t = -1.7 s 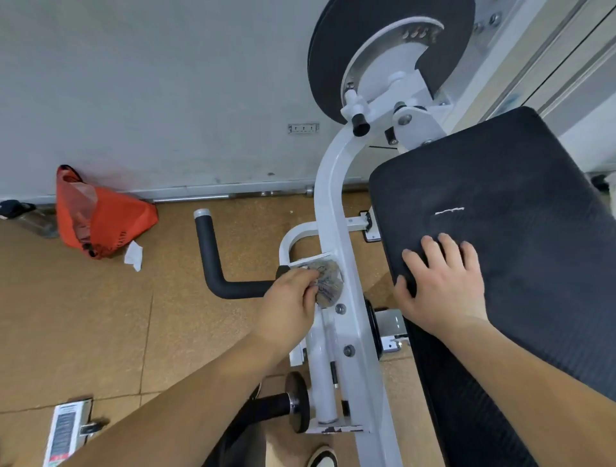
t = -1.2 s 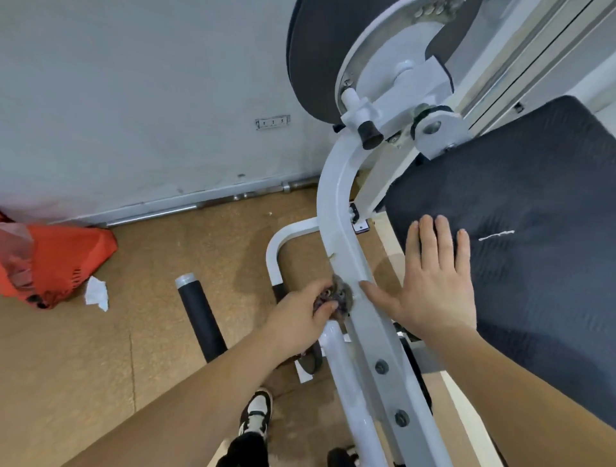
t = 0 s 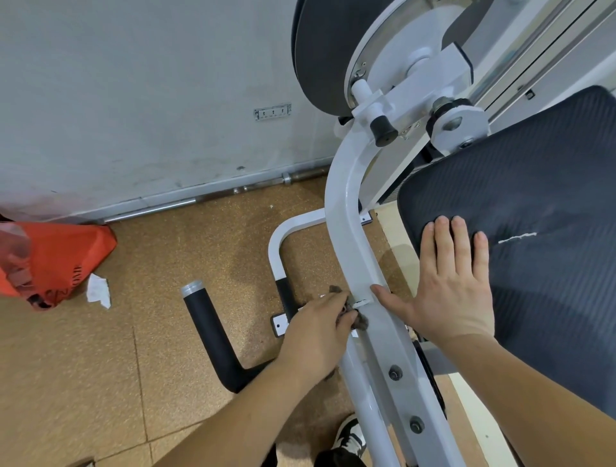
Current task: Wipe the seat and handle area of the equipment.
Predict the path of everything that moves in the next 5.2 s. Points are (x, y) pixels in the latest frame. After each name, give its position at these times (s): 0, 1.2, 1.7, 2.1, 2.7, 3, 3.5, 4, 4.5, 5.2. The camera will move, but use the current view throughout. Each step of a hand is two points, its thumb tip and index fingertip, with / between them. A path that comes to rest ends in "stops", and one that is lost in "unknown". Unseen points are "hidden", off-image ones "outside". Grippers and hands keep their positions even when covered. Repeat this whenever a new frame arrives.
gray cleaning rag: (350, 310) (339, 296) (343, 340) (373, 396) (417, 449) outside outside outside outside outside
left hand: (351, 309)/(349, 312) (332, 287)/(333, 310) (336, 333)/(331, 334) (365, 424)/(377, 384) (411, 436)/(405, 440) outside outside outside outside outside
right hand: (380, 283)/(439, 225) (380, 282)/(437, 227) (377, 280)/(434, 221) (437, 364)/(451, 324) (478, 432)/(501, 387) outside/(538, 433) outside outside/(467, 434) outside/(461, 431) outside/(456, 431)

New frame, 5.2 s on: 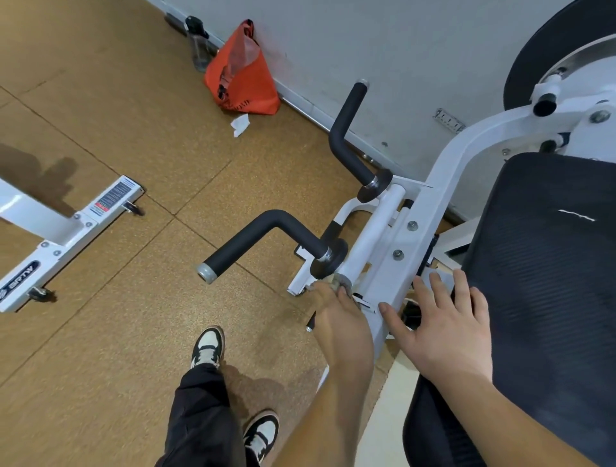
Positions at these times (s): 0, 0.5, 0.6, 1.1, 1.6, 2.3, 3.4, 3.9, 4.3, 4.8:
gray cleaning rag: (335, 284) (334, 292) (335, 291) (339, 295) (330, 290) (335, 297) (360, 285) (352, 225) (388, 162) (435, 168)
left hand: (337, 286)/(330, 288) (337, 302)/(342, 305) (324, 290)/(328, 290) (337, 315)/(344, 307) (336, 301)/(333, 297) (327, 311)/(328, 303) (349, 282)/(351, 298) (345, 213)/(337, 223) (381, 153)/(374, 158) (429, 172)/(433, 175)
right hand: (385, 304)/(418, 280) (383, 305)/(414, 280) (384, 304)/(414, 280) (383, 305)/(415, 276) (382, 307)/(402, 267) (382, 308)/(402, 268) (389, 303)/(409, 267) (394, 273)/(409, 256) (403, 194)/(426, 189) (420, 190)/(436, 199)

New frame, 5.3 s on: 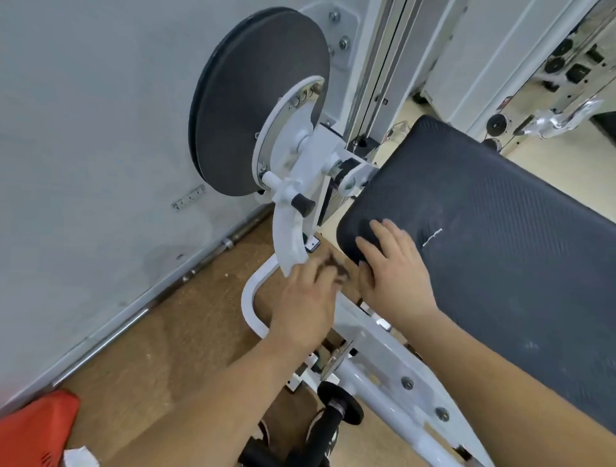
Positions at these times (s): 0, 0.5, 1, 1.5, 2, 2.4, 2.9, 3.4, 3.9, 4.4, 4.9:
gray cleaning rag: (333, 268) (324, 271) (330, 281) (316, 263) (290, 242) (292, 258) (287, 256) (329, 264) (375, 329) (315, 294) (298, 265)
left hand: (332, 286)/(333, 274) (335, 300)/(336, 292) (309, 310)/(336, 295) (274, 285)/(316, 269) (293, 245)/(280, 241) (304, 259)/(272, 249) (303, 268)/(285, 237) (333, 275)/(326, 261) (353, 331)/(371, 315) (308, 309)/(303, 270) (303, 274)/(286, 250)
right hand: (369, 264)/(365, 242) (358, 236)/(366, 214) (357, 235)/(366, 212) (357, 234)/(366, 211) (357, 234)/(366, 210) (357, 234)/(366, 211) (357, 233)/(365, 210) (357, 234)/(365, 209) (358, 234)/(365, 209) (358, 236)/(366, 212) (349, 233)/(366, 217)

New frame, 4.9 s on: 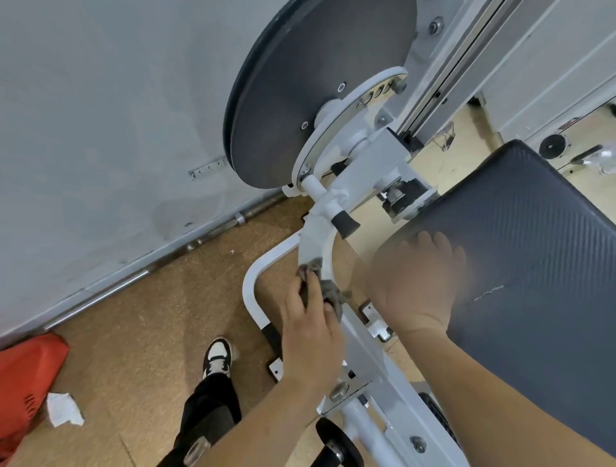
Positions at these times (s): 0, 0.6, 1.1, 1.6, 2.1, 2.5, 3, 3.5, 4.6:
gray cleaning rag: (322, 289) (335, 314) (328, 311) (324, 306) (332, 293) (347, 205) (378, 181) (366, 177) (429, 206)
left hand: (326, 301)/(311, 268) (334, 345)/(328, 302) (328, 339)/(315, 298) (326, 314)/(307, 285) (335, 296)/(337, 276) (343, 211)/(357, 178) (361, 205)/(376, 177) (348, 195)/(367, 164) (407, 199)/(435, 192)
right hand: (388, 263)/(412, 248) (387, 263)/(412, 247) (388, 262)/(412, 248) (387, 264)/(411, 249) (388, 266)/(410, 251) (429, 226)/(435, 226) (452, 203)/(465, 194) (451, 204)/(465, 194) (447, 203)/(466, 192)

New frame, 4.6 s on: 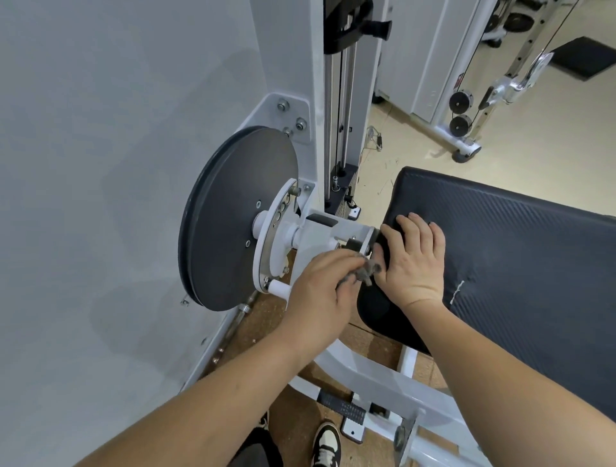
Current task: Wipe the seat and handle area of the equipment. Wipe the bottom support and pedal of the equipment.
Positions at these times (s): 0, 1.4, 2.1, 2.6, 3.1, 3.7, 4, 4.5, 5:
gray cleaning rag: (364, 270) hidden (264, 394) (209, 413) (282, 394) (329, 372) (338, 365) (351, 359) (371, 348)
left hand: (345, 274)/(362, 256) (273, 253)/(303, 217) (266, 379)/(268, 381) (200, 404)/(211, 405) (278, 393)/(277, 377) (325, 371)/(329, 367) (336, 363)/(339, 354) (349, 357)/(353, 348) (368, 346)/(375, 342)
right hand: (382, 243)/(391, 225) (380, 248)/(394, 228) (296, 363)/(292, 379) (222, 401)/(224, 402) (293, 385)/(292, 388) (349, 368)/(353, 371) (358, 367)/(362, 373) (358, 368)/(364, 375) (378, 369)/(375, 378)

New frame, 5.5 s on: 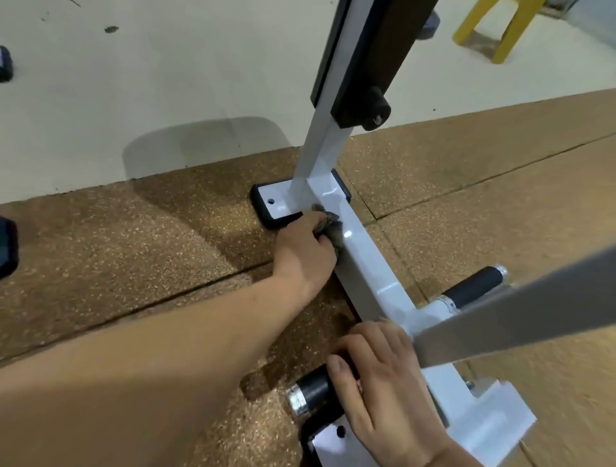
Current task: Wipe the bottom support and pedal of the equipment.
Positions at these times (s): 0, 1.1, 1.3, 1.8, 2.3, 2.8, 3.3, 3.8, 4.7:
gray cleaning rag: (329, 230) (323, 209) (310, 187) (329, 222) (343, 251) (346, 271) (344, 260) (334, 249) (349, 295)
left hand: (324, 233)/(330, 215) (336, 229)/(326, 197) (317, 202)/(304, 175) (336, 245)/(328, 209) (344, 273)/(337, 236) (337, 284)/(343, 245) (346, 260)/(337, 246) (337, 243)/(331, 227) (350, 291)/(348, 280)
right hand: (336, 347)/(340, 355) (323, 342)/(338, 347) (322, 345)/(338, 349) (322, 344)/(334, 345) (325, 338)/(336, 351) (329, 339)/(339, 352) (331, 338)/(339, 353) (332, 336)/(341, 353) (334, 342)/(339, 360)

